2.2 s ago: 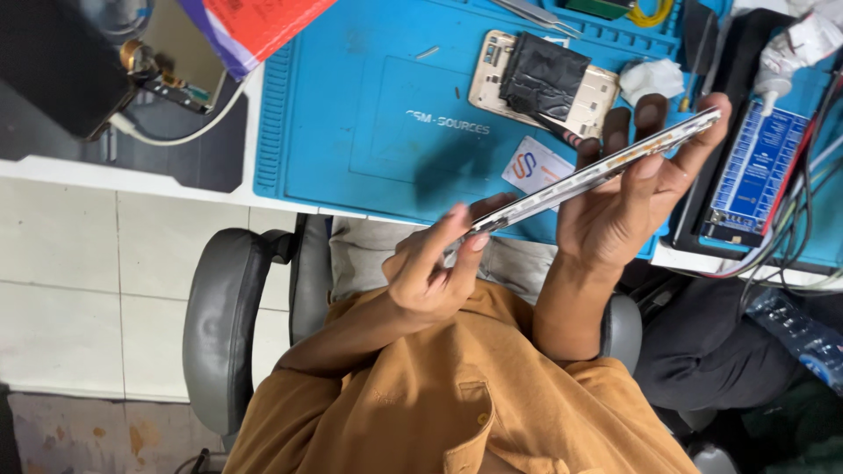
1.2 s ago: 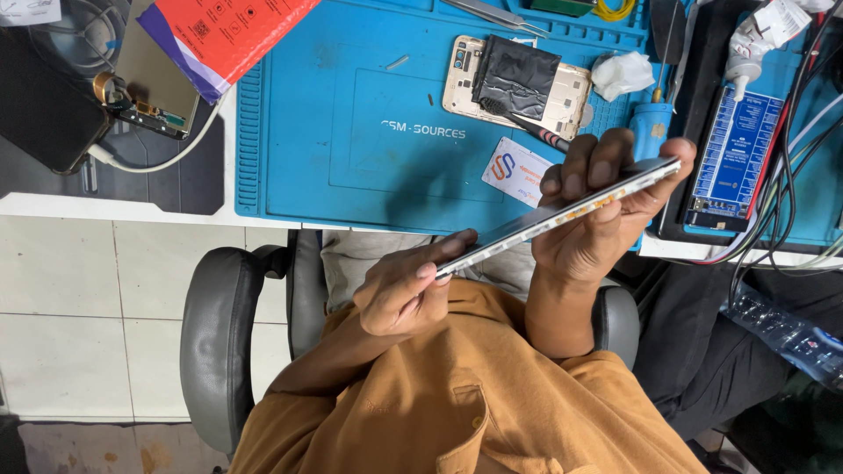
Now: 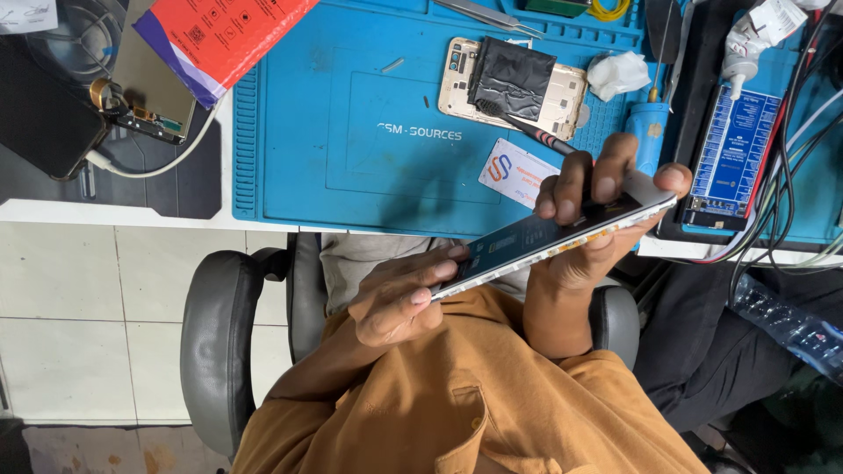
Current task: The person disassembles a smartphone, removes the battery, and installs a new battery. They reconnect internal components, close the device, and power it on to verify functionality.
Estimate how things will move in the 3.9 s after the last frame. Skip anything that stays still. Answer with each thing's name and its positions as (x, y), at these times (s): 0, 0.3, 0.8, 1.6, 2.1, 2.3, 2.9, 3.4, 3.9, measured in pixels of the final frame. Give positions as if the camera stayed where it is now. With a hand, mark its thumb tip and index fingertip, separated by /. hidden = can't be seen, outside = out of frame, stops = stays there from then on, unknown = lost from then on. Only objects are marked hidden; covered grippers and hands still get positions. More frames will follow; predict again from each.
white smartphone with open back: (555, 238) (544, 218) (533, 194) (504, 201) (499, 218) (498, 221) (498, 217) (491, 206) (507, 220)
left hand: (447, 275)/(427, 284) (445, 271)/(421, 252) (445, 259)/(417, 240) (420, 245)/(464, 201) (435, 216)/(507, 229) (438, 218)/(510, 236) (438, 221)/(505, 229) (425, 203)/(501, 214) (449, 233)/(512, 203)
right hand: (589, 241)/(665, 178) (580, 205)/(677, 127) (538, 177)/(576, 132) (484, 193)/(512, 152) (486, 205)/(522, 152) (483, 203)/(519, 158) (475, 204)/(534, 132) (468, 201)/(507, 124) (488, 225)/(499, 156)

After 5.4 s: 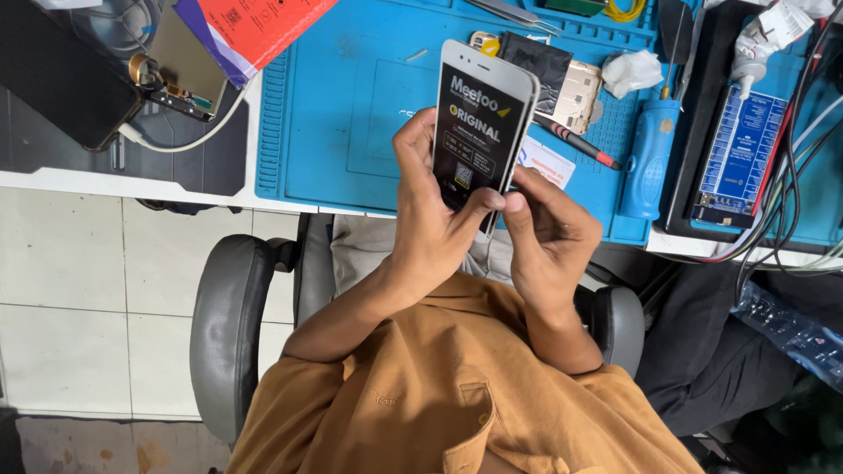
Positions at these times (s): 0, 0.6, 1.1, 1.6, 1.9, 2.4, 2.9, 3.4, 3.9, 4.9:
white smartphone with open back: (479, 133) (479, 124) (486, 125) (477, 126) (474, 123) (461, 119) (455, 123) (442, 69) (393, 70) (416, 90)
black phone battery: (544, 72) (544, 72) (544, 72) (544, 72) (544, 72) (544, 72) (544, 72) (544, 72) (509, 67) (477, 65)
left hand: (509, 188)/(437, 110) (480, 162)/(422, 85) (434, 145)/(421, 92) (432, 144)/(419, 98) (429, 141)/(416, 99) (473, 147)/(431, 73) (392, 107)/(480, 84) (380, 37)/(479, 11) (333, 33)/(426, 20) (365, 80)/(441, 46)
right hand: (511, 197)/(516, 168) (514, 170)/(518, 140) (533, 158)/(524, 127) (525, 161)/(520, 129) (522, 161)/(520, 129) (474, 178)/(485, 141) (516, 180)/(517, 165) (615, 125)/(620, 133) (539, 101)/(550, 48) (541, 161)/(543, 121)

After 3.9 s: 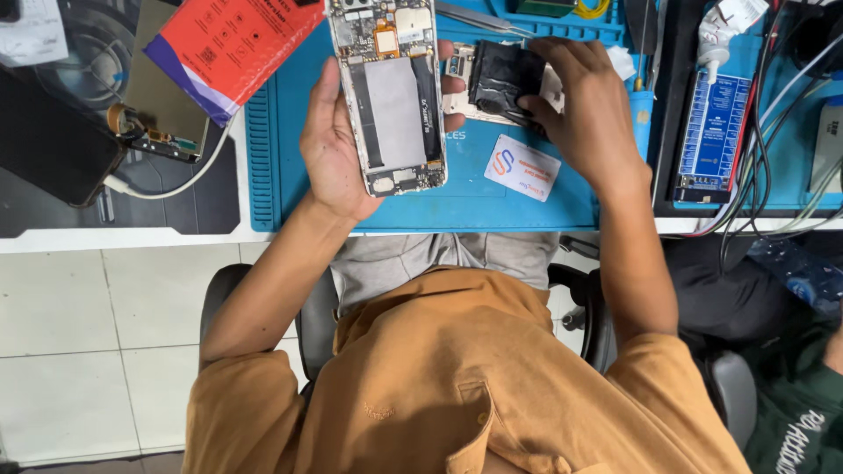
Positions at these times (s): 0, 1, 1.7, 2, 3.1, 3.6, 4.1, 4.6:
white smartphone with open back: (387, 90) (412, 106) (403, 98) (403, 101) (407, 108) (435, 129) (444, 134) (447, 137)
black phone battery: (506, 82) (518, 122) (417, 133) (416, 128) (406, 132) (417, 149) (425, 156) (427, 156)
left hand: (326, 58)/(417, 39) (361, 102)/(433, 62) (363, 123)/(415, 69) (373, 131)/(417, 68) (384, 132)/(433, 77) (411, 141)/(439, 83) (422, 146)/(422, 80) (428, 150)/(421, 74)
right hand: (529, 103)/(536, 53) (543, 168)/(538, 127) (392, 174)/(453, 121) (392, 166)/(454, 120) (399, 184)/(441, 137) (419, 144)/(494, 38) (428, 134)/(474, 48) (436, 131)/(471, 63)

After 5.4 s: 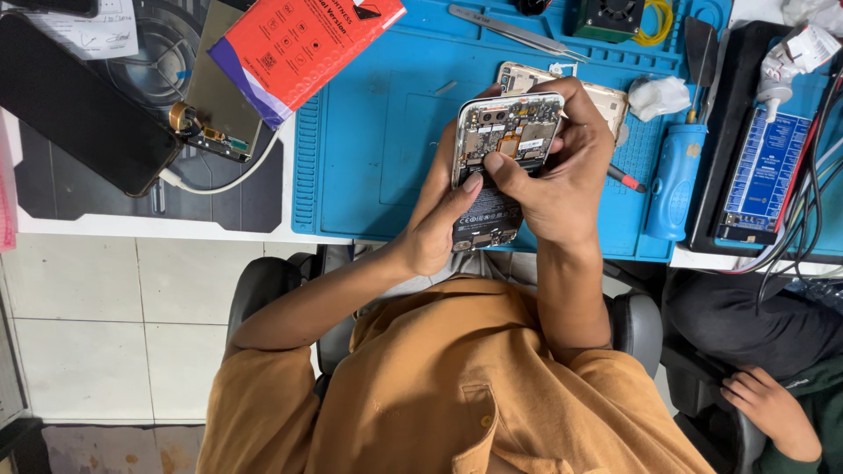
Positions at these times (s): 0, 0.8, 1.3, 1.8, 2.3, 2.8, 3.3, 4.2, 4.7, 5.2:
white smartphone with open back: (502, 171) (496, 167) (494, 163) (500, 173) (522, 169) (512, 165) (502, 153) stops
black phone battery: (493, 203) (490, 197) (486, 193) (494, 200) (510, 197) (508, 191) hidden hidden hidden hidden
left hand: (477, 179)/(484, 105) (471, 174)/(483, 112) (457, 182)/(479, 106) (470, 208)/(486, 106) (491, 214)/(502, 117) (497, 229)/(486, 110) (510, 228)/(443, 111) (511, 235)/(441, 117) (510, 231)/(441, 115) (512, 226)/(444, 115)
right hand: (488, 153)/(526, 115) (483, 150)/(502, 93) (488, 145)/(496, 73) (505, 152)/(508, 117) (528, 145)/(541, 63) (557, 147)/(583, 52) (510, 198)/(570, 61) (506, 201)/(547, 94) (509, 201)/(545, 97) (503, 202)/(544, 105)

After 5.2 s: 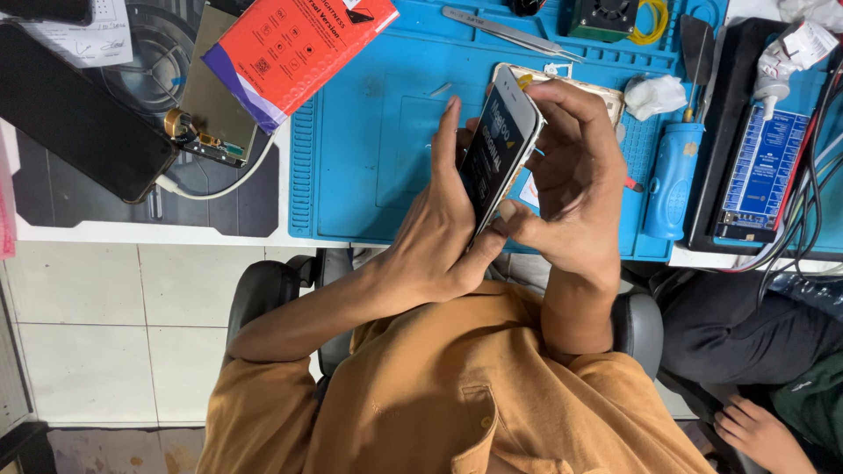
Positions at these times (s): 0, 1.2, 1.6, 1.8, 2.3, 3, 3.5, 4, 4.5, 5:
white smartphone with open back: (497, 155) (476, 127) (516, 122) (522, 123) (519, 120) (513, 120) (493, 97) (437, 90) (459, 103) (459, 100)
left hand: (507, 227)/(437, 117) (503, 199)/(401, 80) (457, 131)/(452, 62) (451, 131)/(491, 115) (448, 135)/(512, 142) (446, 134)/(519, 126) (438, 107)/(515, 91) (389, 99)/(462, 70) (404, 109)/(484, 93) (409, 108)/(482, 80)
right hand: (497, 204)/(537, 104) (497, 166)/(499, 131) (556, 148)/(536, 117) (563, 152)/(545, 119) (557, 143)/(544, 108) (559, 146)/(545, 103) (642, 152)/(630, 136) (622, 184)/(636, 187) (429, 232)/(445, 208) (534, 199)/(547, 195)

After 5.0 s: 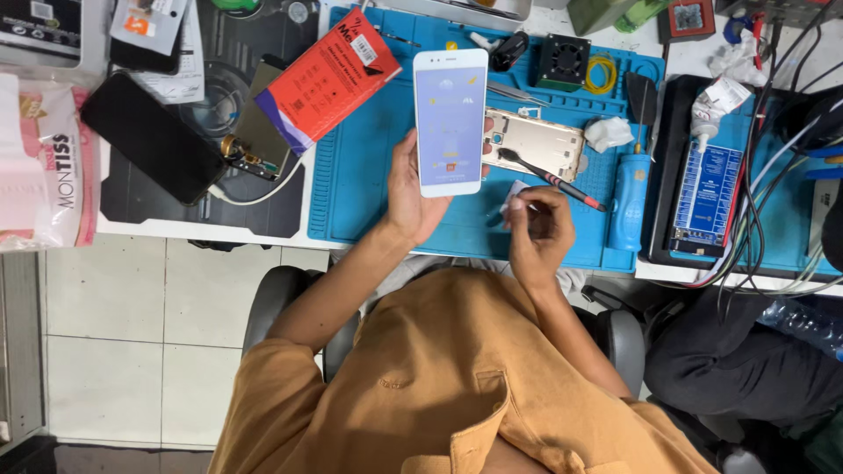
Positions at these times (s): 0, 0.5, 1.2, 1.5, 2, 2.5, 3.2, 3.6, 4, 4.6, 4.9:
white smartphone with open back: (450, 122) (497, 136) (494, 127) (499, 128) stops
left hand: (413, 128)/(467, 109) (456, 136)/(517, 128) stops
right hand: (514, 203)/(524, 199) (530, 190)/(542, 187) (527, 190)/(536, 178) (527, 184)/(532, 171) stops

